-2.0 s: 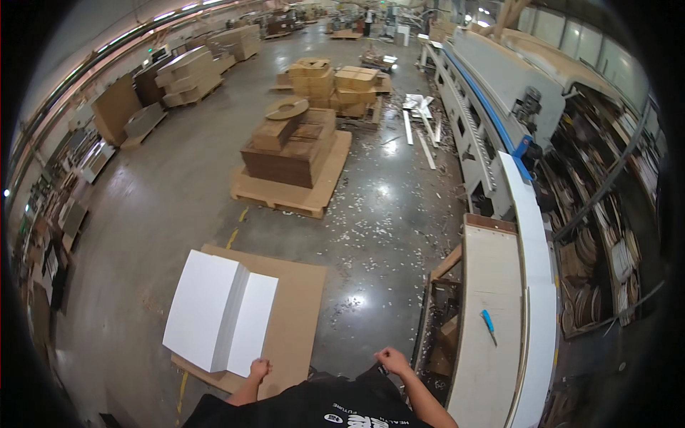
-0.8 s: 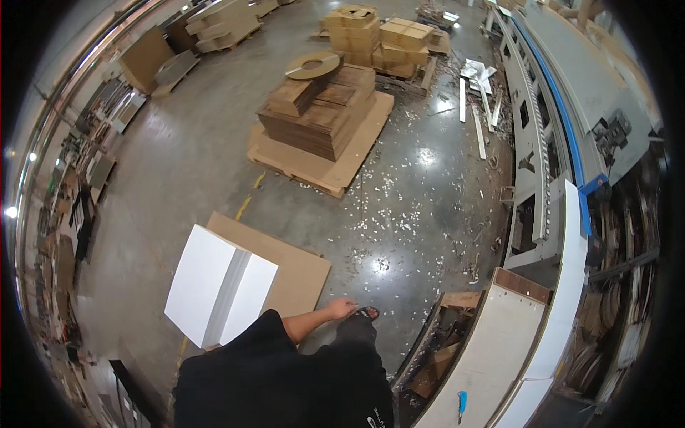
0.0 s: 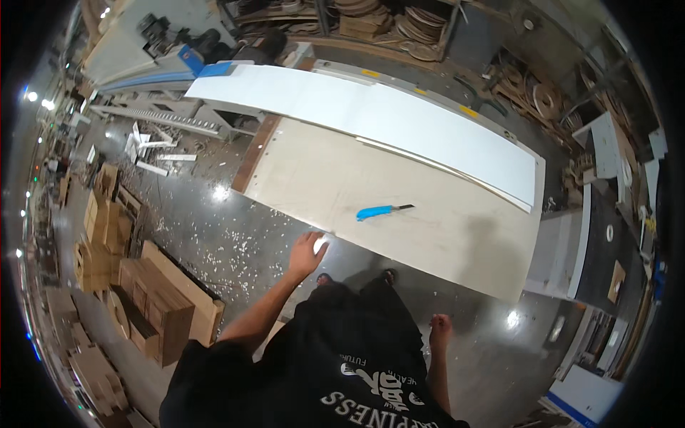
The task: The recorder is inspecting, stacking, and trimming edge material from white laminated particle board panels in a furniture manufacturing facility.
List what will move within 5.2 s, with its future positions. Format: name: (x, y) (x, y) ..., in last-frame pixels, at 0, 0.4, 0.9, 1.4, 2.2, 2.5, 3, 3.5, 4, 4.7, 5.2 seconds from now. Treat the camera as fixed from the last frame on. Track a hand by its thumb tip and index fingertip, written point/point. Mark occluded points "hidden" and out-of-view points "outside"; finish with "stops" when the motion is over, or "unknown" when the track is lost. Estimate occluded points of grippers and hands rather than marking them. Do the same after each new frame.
blue utility knife: (382, 211) (371, 202) (304, 162) (297, 169) stops
stack of white laminated panels: (455, 139) (455, 139) (455, 139) (455, 139) (444, 148) (411, 142) (393, 137) (401, 138) (406, 149) (414, 158) (448, 198)
left hand: (326, 249)/(322, 237) (354, 210)/(357, 200) (302, 167)/(292, 158) (335, 127)/(311, 122) (373, 125)/(346, 113) (332, 111)/(309, 105) (315, 102)/(289, 100) (320, 105)/(293, 106) (312, 124)/(290, 132) (316, 136)/(304, 139) (337, 197)/(331, 184)
right hand: (434, 316)/(434, 319) (463, 303)/(460, 305) (443, 274)/(444, 275) (500, 201)/(512, 202) (512, 191)/(524, 205) (487, 184)/(502, 197) (470, 175)/(490, 185) (480, 177)/(494, 185) (487, 189)/(502, 195) (426, 140)/(439, 136) (468, 201)/(488, 184)

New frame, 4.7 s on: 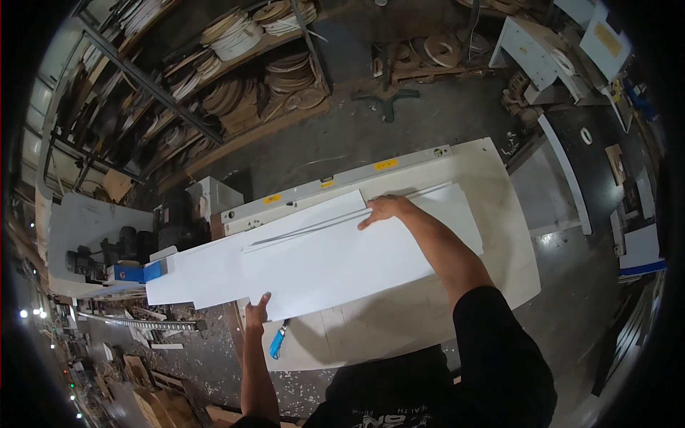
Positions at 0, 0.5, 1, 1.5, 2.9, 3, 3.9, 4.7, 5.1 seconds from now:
stack of white laminated panels: (364, 253) (417, 284) (452, 313) (442, 308) (453, 309) (454, 310) (493, 299) (451, 304) (416, 316)
white laminated panel: (233, 264) (233, 264) (233, 264) (233, 264) (290, 236) (305, 232) (417, 279) hidden hidden
left hand: (269, 294)/(262, 295) (324, 339)/(311, 326) (324, 355)/(305, 341) (329, 357)/(313, 339) (258, 216)/(250, 216) (262, 213)/(254, 215) (417, 300)/(403, 301) (359, 349)/(330, 331) (293, 340)/(277, 332)
right hand: (363, 230)/(372, 205) (437, 279)/(448, 243) (457, 323)/(467, 297) (453, 319)/(463, 285) (464, 319)/(475, 292) (462, 319)/(474, 292) (454, 316)/(467, 280) (453, 310)/(461, 277) (463, 307)/(472, 278)

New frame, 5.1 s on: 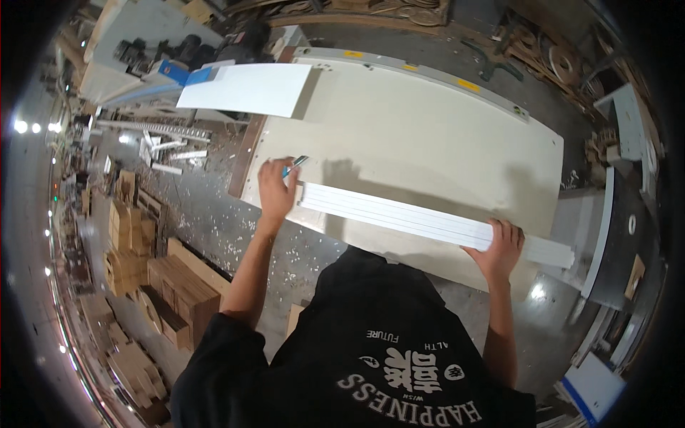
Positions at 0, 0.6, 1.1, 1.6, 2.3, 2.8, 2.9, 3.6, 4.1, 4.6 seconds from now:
stack of white laminated panels: (423, 223) (430, 241) (427, 239) (447, 233) (495, 231) (485, 229) (480, 225) (450, 219) (442, 211) (459, 230)
white laminated panel: (246, 89) (246, 89) (239, 95) (331, 104) (490, 194) hidden hidden hidden hidden hidden
left hand: (300, 173)/(290, 157) (259, 141)/(251, 132) (275, 67)/(275, 47) (384, 77)/(369, 78) (541, 190)/(521, 177) (446, 191)/(439, 182) (412, 209)/(412, 186) (284, 182)/(292, 165) (308, 162)/(299, 141) (296, 160)/(309, 147)
right hand: (465, 246)/(490, 222) (486, 259)/(497, 231) (475, 253)/(490, 225) (469, 251)/(489, 224) (450, 238)/(478, 210) (453, 241)/(487, 207) (461, 241)/(490, 207) (540, 259)/(570, 229) (566, 245)/(574, 229) (578, 235)/(563, 226)

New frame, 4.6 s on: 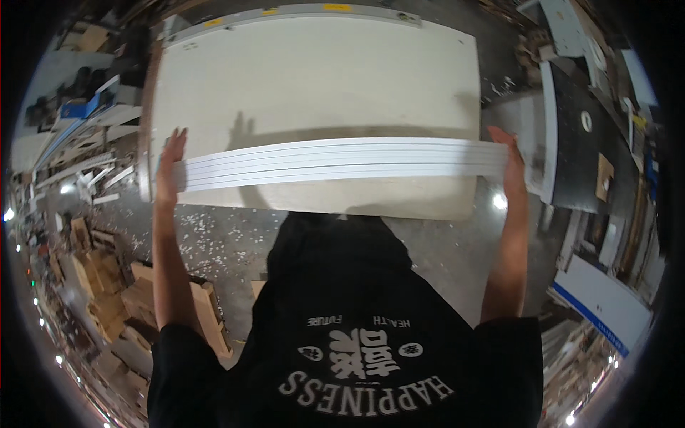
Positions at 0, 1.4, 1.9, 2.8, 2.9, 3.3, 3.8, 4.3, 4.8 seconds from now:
stack of white laminated panels: (342, 159) (377, 159) (367, 154) (367, 157) (359, 159) (358, 161) (360, 158) (365, 158) (358, 156)
left hand: (165, 148)/(178, 129) (320, 181)/(300, 143) (313, 179)/(296, 141) (321, 182)/(303, 144) (317, 184)/(298, 149) (324, 183)/(304, 150) (326, 181)/(303, 150) stops
right hand: (516, 136)/(494, 129) (530, 138)/(496, 120) (405, 208)/(401, 211) (315, 252)/(322, 254) (310, 254)/(321, 251) (309, 259)/(322, 257) (308, 251)/(317, 239) (308, 256)/(314, 252) (438, 193)/(448, 187)

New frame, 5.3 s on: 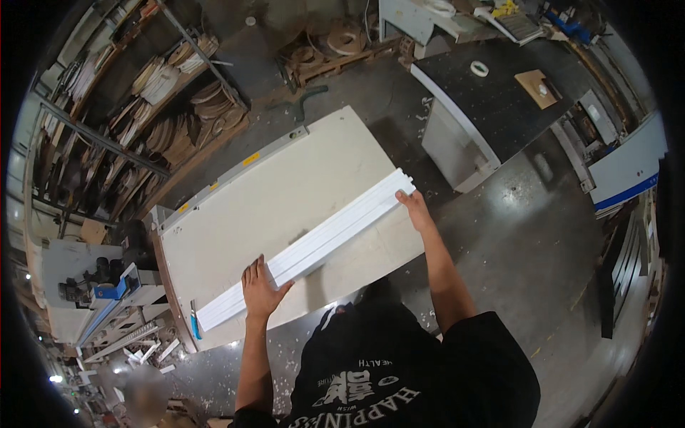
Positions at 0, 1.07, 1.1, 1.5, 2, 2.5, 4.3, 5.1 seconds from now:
stack of white laminated panels: (308, 250) (317, 239) (318, 239) (313, 247) (334, 283) (340, 277) (351, 307) (303, 106)
left hand: (292, 282)/(261, 258) (316, 266)/(288, 235) (317, 266)/(289, 234) (314, 266)/(295, 241) (319, 301)/(308, 274) (317, 301)/(306, 272) (343, 321)/(345, 293) (341, 245)/(313, 214)
right hand: (396, 193)/(397, 184) (418, 173)/(392, 175) (417, 173)/(393, 175) (427, 173)/(408, 172) (463, 241)/(438, 227) (408, 286)/(384, 268) (421, 305)/(418, 293) (403, 186)/(412, 132)

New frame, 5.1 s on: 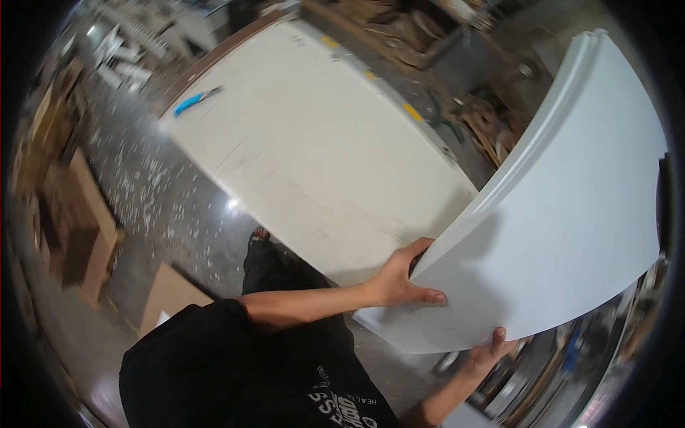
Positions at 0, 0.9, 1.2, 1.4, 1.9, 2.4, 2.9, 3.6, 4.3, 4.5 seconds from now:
stack of white laminated panels: (541, 230) (309, 203) (318, 225) (323, 229) (352, 251) (365, 243) (374, 235) stops
left hand: (443, 303)/(441, 249) (363, 249)/(356, 232) (304, 283)/(291, 271) (243, 265)/(193, 234) (208, 236)/(195, 210) (181, 228)/(177, 205) (175, 223)/(180, 199) (180, 221)/(183, 199) (181, 229)/(183, 210) (183, 229)/(187, 211)
right hand: (498, 328)/(516, 303) (377, 240)/(379, 191) (363, 247)/(367, 211) (357, 251)/(361, 216) (475, 249)/(495, 241) (468, 242)/(473, 229) (469, 238)/(475, 225) stops

